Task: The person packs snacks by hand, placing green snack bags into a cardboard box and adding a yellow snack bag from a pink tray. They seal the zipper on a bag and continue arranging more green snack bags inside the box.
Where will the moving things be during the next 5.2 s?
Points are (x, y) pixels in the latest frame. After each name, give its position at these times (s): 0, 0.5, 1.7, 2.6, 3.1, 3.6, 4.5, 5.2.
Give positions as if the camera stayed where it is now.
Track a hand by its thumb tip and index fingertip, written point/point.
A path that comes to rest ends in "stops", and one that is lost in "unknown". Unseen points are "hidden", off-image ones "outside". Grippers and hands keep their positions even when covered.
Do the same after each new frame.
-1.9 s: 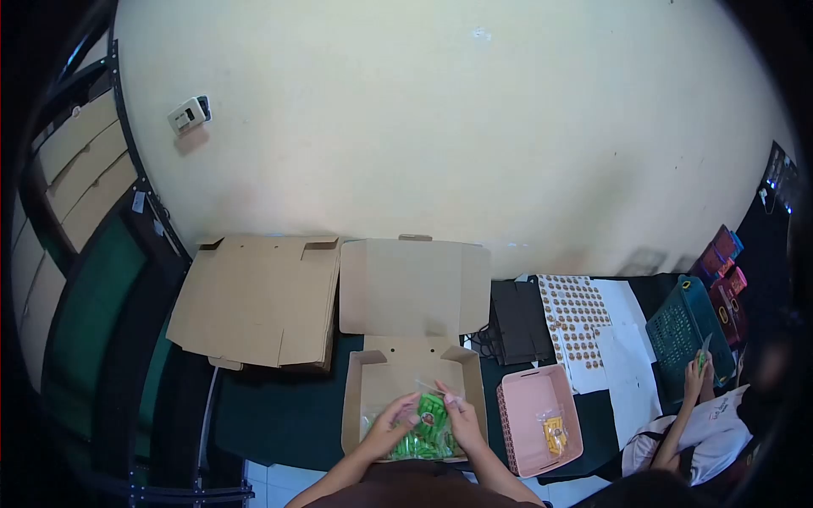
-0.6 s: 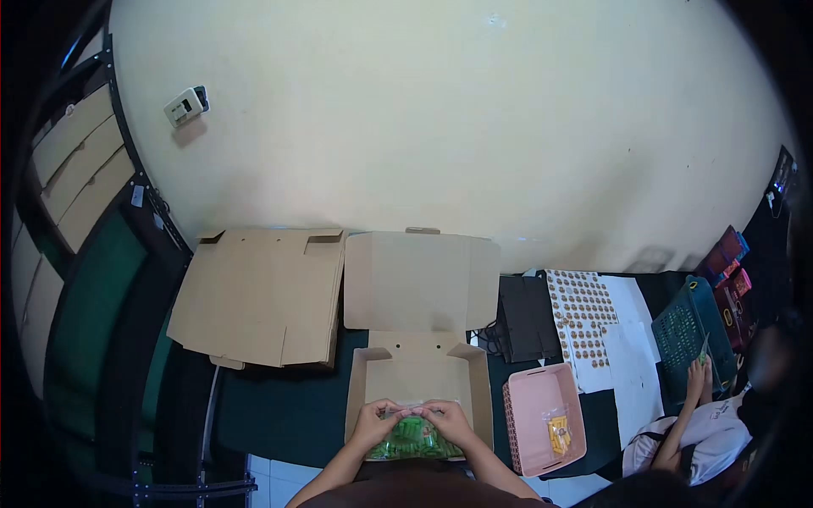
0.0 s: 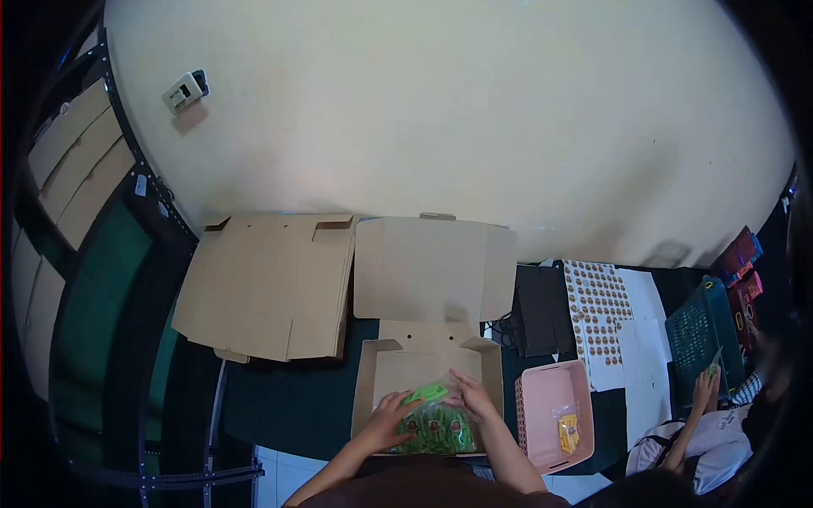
green snack bag: (428, 395) (406, 374) (400, 367) stops
yellow snack bag: (568, 431) (568, 431) (568, 431) (571, 423) (551, 426) (550, 419) (353, 432) (375, 404)
left hand: (412, 428)/(420, 400) (381, 371)/(374, 349) (428, 440)/(423, 418) (562, 447)/(572, 425) (553, 431)/(540, 422) (553, 423)/(551, 410) (349, 433)/(348, 421) (379, 419)/(366, 391)
right hand: (457, 384)/(454, 370) (445, 361)/(440, 366) (466, 429)/(473, 412) (573, 440)/(578, 430) (557, 432)/(560, 422) (565, 424)/(558, 412) (357, 439)/(357, 426) (373, 410)/(373, 396)

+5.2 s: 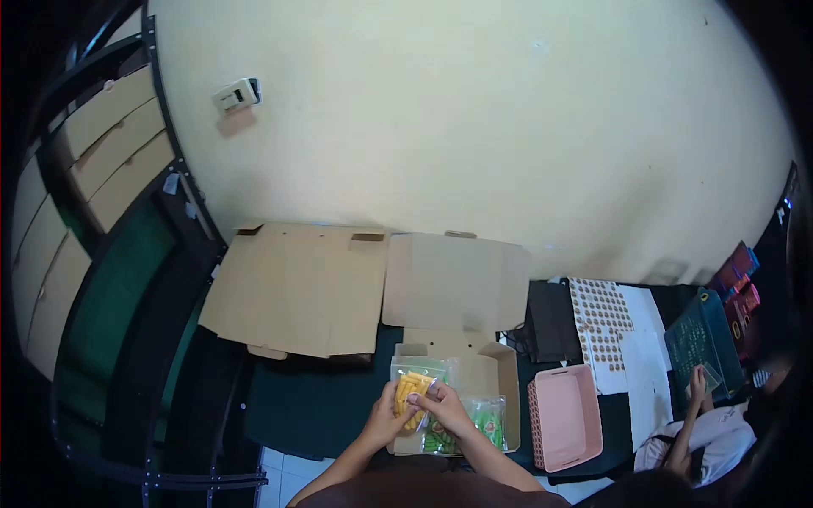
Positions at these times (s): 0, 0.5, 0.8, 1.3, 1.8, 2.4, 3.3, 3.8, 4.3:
yellow snack bag: (413, 395) (448, 389) (438, 384) (440, 387) (444, 399) (447, 406) (441, 420) (449, 427) (435, 393)
left hand: (417, 408)/(404, 383) (452, 405)/(441, 380) (436, 387)/(432, 372) (440, 394)/(434, 375) (442, 397)/(436, 379) (420, 381)/(426, 375) (434, 396)/(444, 398) (434, 399)/(445, 401) (445, 401)/(427, 373)
right hand: (415, 396)/(413, 386) (452, 388)/(449, 380) (444, 388)/(441, 374) (448, 387)/(441, 382) (456, 390)/(451, 389) (466, 393)/(457, 396) (456, 397)/(454, 403) (466, 396)/(465, 410) (455, 382)/(447, 378)

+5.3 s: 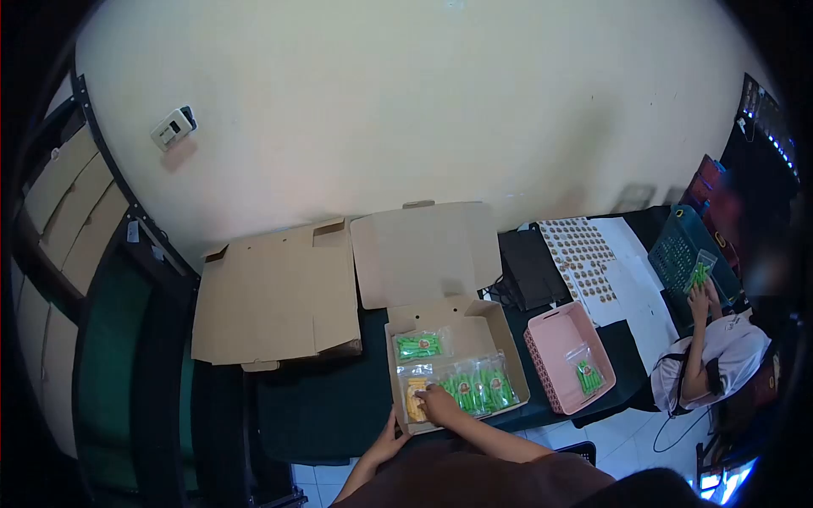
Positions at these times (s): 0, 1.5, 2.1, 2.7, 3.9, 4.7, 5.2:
green snack bag: (586, 372) (612, 361) (618, 365) (632, 316) (487, 344) (514, 347) (509, 328)
left hand: (411, 428)/(397, 405) (467, 361)/(468, 352) (577, 375)/(578, 378) (554, 350)/(548, 338) (460, 370)/(454, 363) (463, 373)/(466, 366) (460, 365)/(458, 354)
right hand: (422, 407)/(417, 396) (602, 367)/(601, 363) (580, 378)/(587, 367) (570, 341)/(559, 340) (470, 369)/(463, 365) (486, 371)/(475, 354) (482, 358)/(467, 349)

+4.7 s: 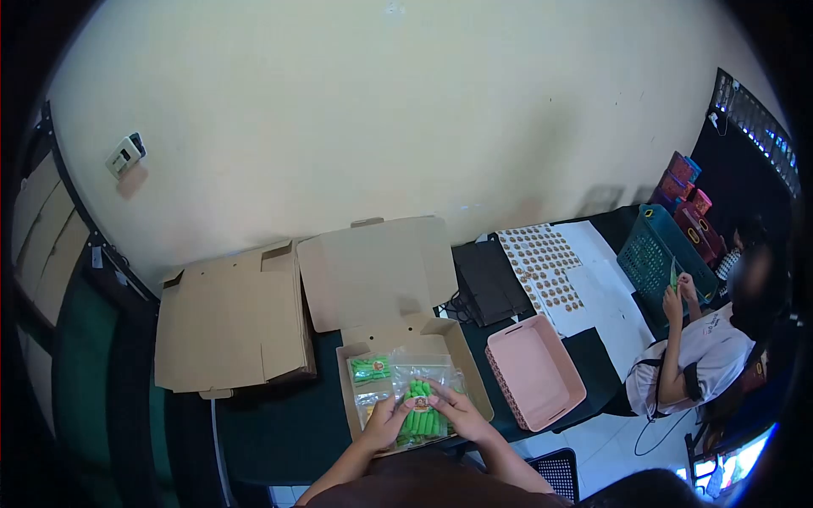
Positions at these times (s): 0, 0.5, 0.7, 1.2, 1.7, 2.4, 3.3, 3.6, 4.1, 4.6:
green snack bag: (420, 405) (417, 394) (418, 391) (422, 397) (403, 394) (413, 402) (415, 410) (402, 406) (391, 413) (418, 409)
left hand: (409, 402)/(415, 393) (406, 393)/(406, 380) (417, 399)/(408, 377) (421, 406)/(410, 382) (410, 410)/(406, 383) (382, 382)/(385, 370) (403, 393)/(405, 389) (389, 389)/(387, 386) (369, 383)/(381, 388) (409, 397)/(409, 393)
right hand: (431, 400)/(421, 382) (428, 387)/(413, 376) (421, 389)/(416, 379) (426, 391)/(423, 386) (436, 377)/(430, 379) (428, 386)/(420, 380) (414, 392)/(416, 387) (413, 385)/(407, 383) (412, 399)/(404, 400) (425, 387)/(423, 388)

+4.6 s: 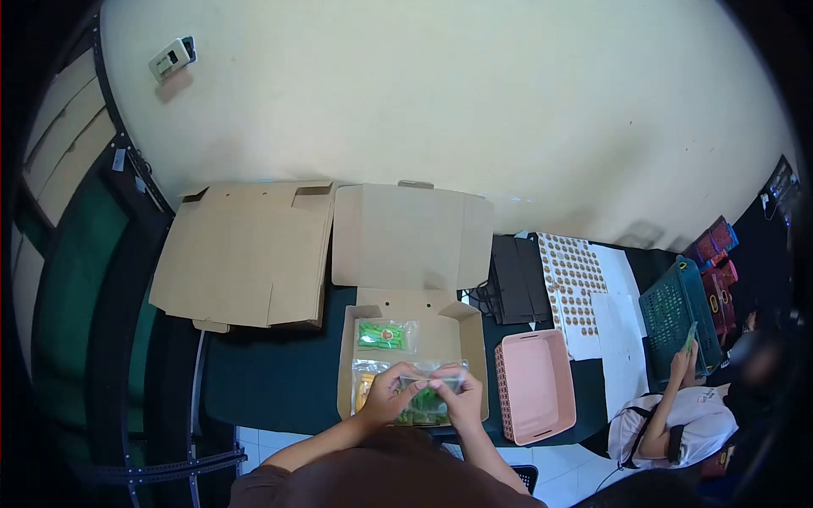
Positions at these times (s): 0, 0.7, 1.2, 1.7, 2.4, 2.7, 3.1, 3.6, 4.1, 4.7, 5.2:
green snack bag: (426, 398) (417, 397) (414, 397) (422, 388) (410, 376) (414, 378) (415, 381) (424, 389) (463, 355) (426, 340) (424, 340)
left hand: (421, 383)/(421, 378) (410, 377)/(417, 376) (404, 379)/(415, 377) (399, 371)/(408, 357) (407, 379)/(406, 364) (404, 377)/(409, 369) (409, 380)/(409, 366) (427, 411)/(421, 381) (386, 360)/(391, 352) (390, 363)/(394, 342) (391, 362)/(394, 341)
right hand: (440, 376)/(437, 377) (443, 375)/(425, 372) (437, 382)/(421, 377) (457, 368)/(435, 362) (420, 376)/(416, 369) (430, 374)/(421, 372) (428, 374)/(419, 375) (444, 367)/(439, 367) (495, 356)/(490, 358) (456, 345)/(453, 345) (449, 355)/(469, 333)

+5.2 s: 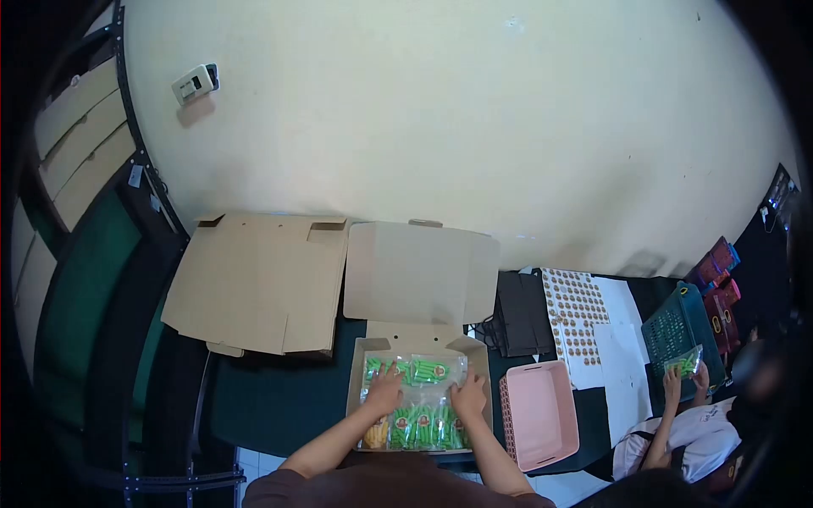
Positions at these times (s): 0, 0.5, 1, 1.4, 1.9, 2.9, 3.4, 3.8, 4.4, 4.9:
green snack bag: hidden (609, 401) (609, 401) (609, 401) (638, 415) (433, 392) (427, 375) (439, 382) (490, 414) (494, 430)
left hand: (399, 392)/(402, 372) (420, 435)/(430, 410) (457, 426)/(462, 405) (530, 444)/(534, 436) (546, 431)/(544, 422) (408, 390)/(407, 381) (407, 391)/(408, 383) (409, 394)/(407, 383) (441, 425)/(433, 392) (440, 423)/(432, 395)
right hand: (455, 386)/(475, 365) (438, 396)/(442, 384) (464, 415)/(465, 406) (552, 437)/(554, 430) (542, 432)/(550, 427) (419, 390)/(411, 391) (426, 387)/(414, 387) (428, 390)/(415, 388) (448, 395)/(447, 387) (453, 397)/(449, 385)

